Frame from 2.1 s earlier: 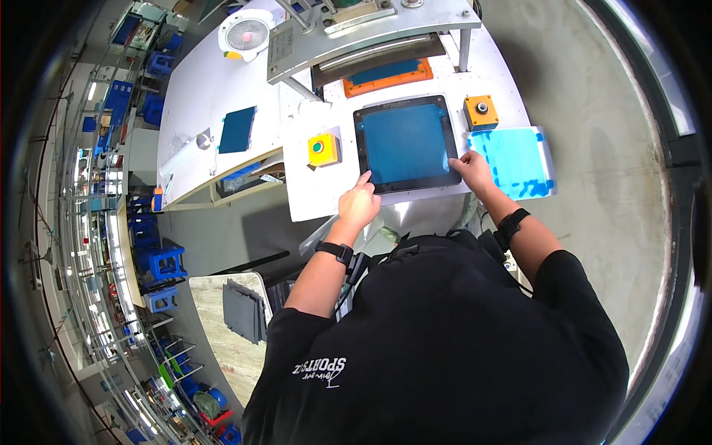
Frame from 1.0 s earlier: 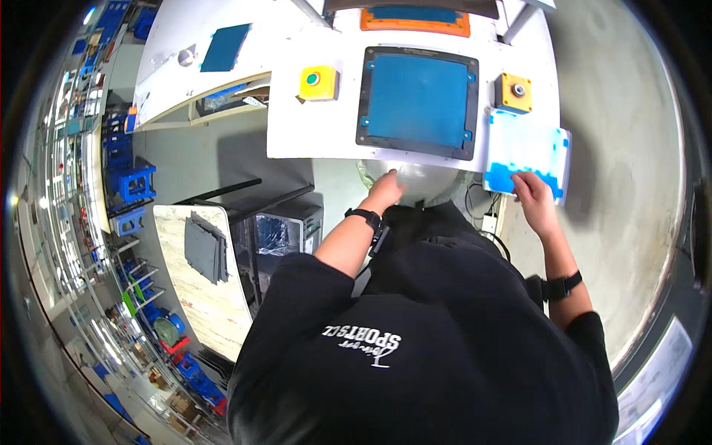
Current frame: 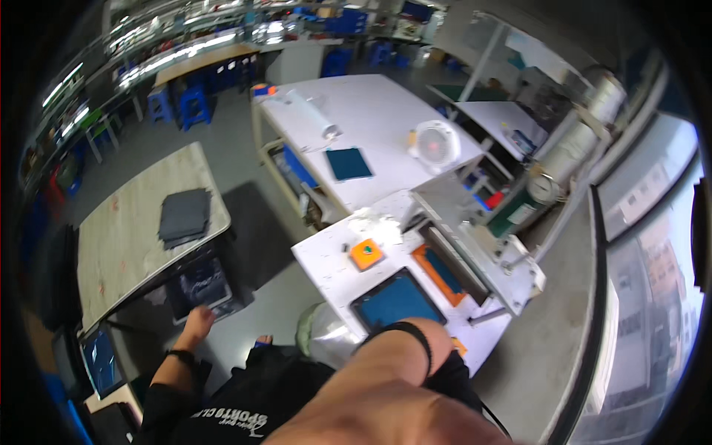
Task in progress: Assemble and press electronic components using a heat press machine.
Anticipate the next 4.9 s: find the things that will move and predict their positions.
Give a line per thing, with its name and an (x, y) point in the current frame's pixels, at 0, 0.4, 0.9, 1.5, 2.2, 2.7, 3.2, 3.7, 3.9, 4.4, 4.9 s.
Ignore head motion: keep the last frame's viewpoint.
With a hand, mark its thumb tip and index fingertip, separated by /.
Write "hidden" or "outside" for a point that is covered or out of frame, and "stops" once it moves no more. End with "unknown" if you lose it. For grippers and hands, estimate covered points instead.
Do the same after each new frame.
grey metal panel: (185, 215) (185, 215) (185, 215) (202, 215) (191, 211) (182, 171) (259, 184) (316, 224) (331, 251) (392, 286) (396, 319)
left hand: (216, 310)/(213, 312) (216, 254)/(216, 253) (202, 233)/(194, 220) (178, 218)/(172, 218) (167, 212)/(165, 216) (154, 182)/(152, 188) (220, 176)/(213, 187) (263, 203)/(252, 215) (283, 228)/(270, 238) (362, 262)/(351, 265) (367, 300)/(367, 296)

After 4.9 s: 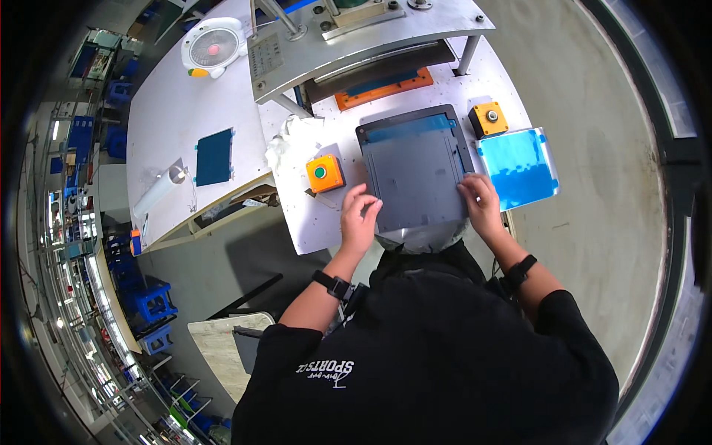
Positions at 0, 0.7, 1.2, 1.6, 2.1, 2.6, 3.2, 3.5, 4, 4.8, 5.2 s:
grey metal panel: (415, 180) (416, 158) (414, 158) (411, 157) (414, 158) (422, 158) (415, 153) (418, 152) (416, 183) (504, 137) (524, 160)
left hand: (379, 202)/(374, 201) (379, 182)/(376, 182) (378, 183)/(372, 182) (378, 184)/(372, 182) (380, 185)/(373, 183) (390, 191)/(377, 184) (385, 172)/(378, 172) (370, 167)/(355, 163) (399, 185)/(388, 178) (378, 97)/(381, 97) (376, 92)/(377, 94)
right hand: (461, 187)/(464, 182) (457, 166)/(459, 160) (454, 166)/(456, 159) (441, 165)/(442, 144) (397, 177)/(392, 144) (397, 180)/(391, 147) (400, 136)/(404, 108) (431, 111)/(428, 107) (436, 148)/(420, 112) (548, 145)/(539, 143) (564, 178)/(560, 171)

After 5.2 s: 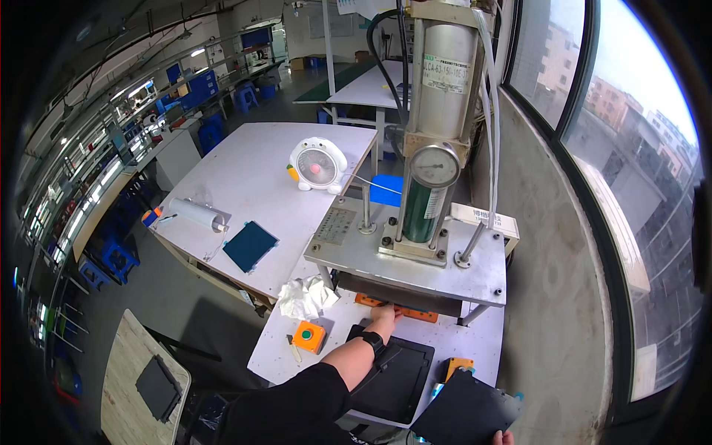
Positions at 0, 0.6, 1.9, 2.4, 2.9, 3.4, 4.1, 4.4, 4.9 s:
grey metal panel: (467, 412) (466, 412) (404, 311) (397, 300) (397, 302) (397, 300) hidden hidden hidden
blue film-covered panel: hidden hidden (246, 384) (240, 377) (242, 372) (241, 357) (274, 359) (342, 425) outside
left hand: (392, 301)/(392, 303) (393, 298)/(395, 298) (226, 391)/(228, 386) (223, 387)/(225, 380) (217, 381)/(216, 374) (217, 365)/(219, 357) (250, 368)/(251, 362) (323, 439)/(327, 427) outside
right hand: (495, 435)/(496, 428) (494, 432)/(499, 425) (400, 325)/(393, 307) (396, 306)/(395, 300) (384, 318)/(391, 297) (408, 348)/(417, 334) (419, 364)/(440, 346) (379, 365)/(381, 365) outside

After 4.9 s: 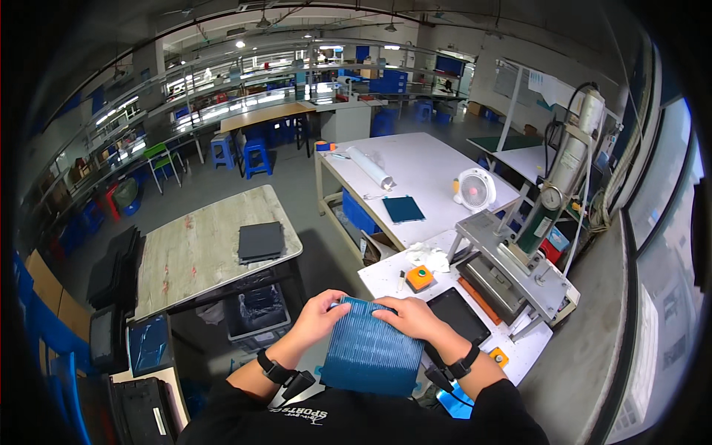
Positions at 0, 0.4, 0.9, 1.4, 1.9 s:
blue film-covered panel: (374, 348) (289, 357) (248, 349) (257, 345) (259, 345)
left hand: (350, 308)/(349, 300) (257, 323)/(258, 312) (214, 320)/(208, 324) (222, 327)/(214, 324) (228, 333)/(217, 322)
right hand: (376, 316)/(376, 306) (263, 324)/(261, 308) (225, 319)/(219, 304) (229, 318)/(219, 307) (228, 320)/(225, 315)

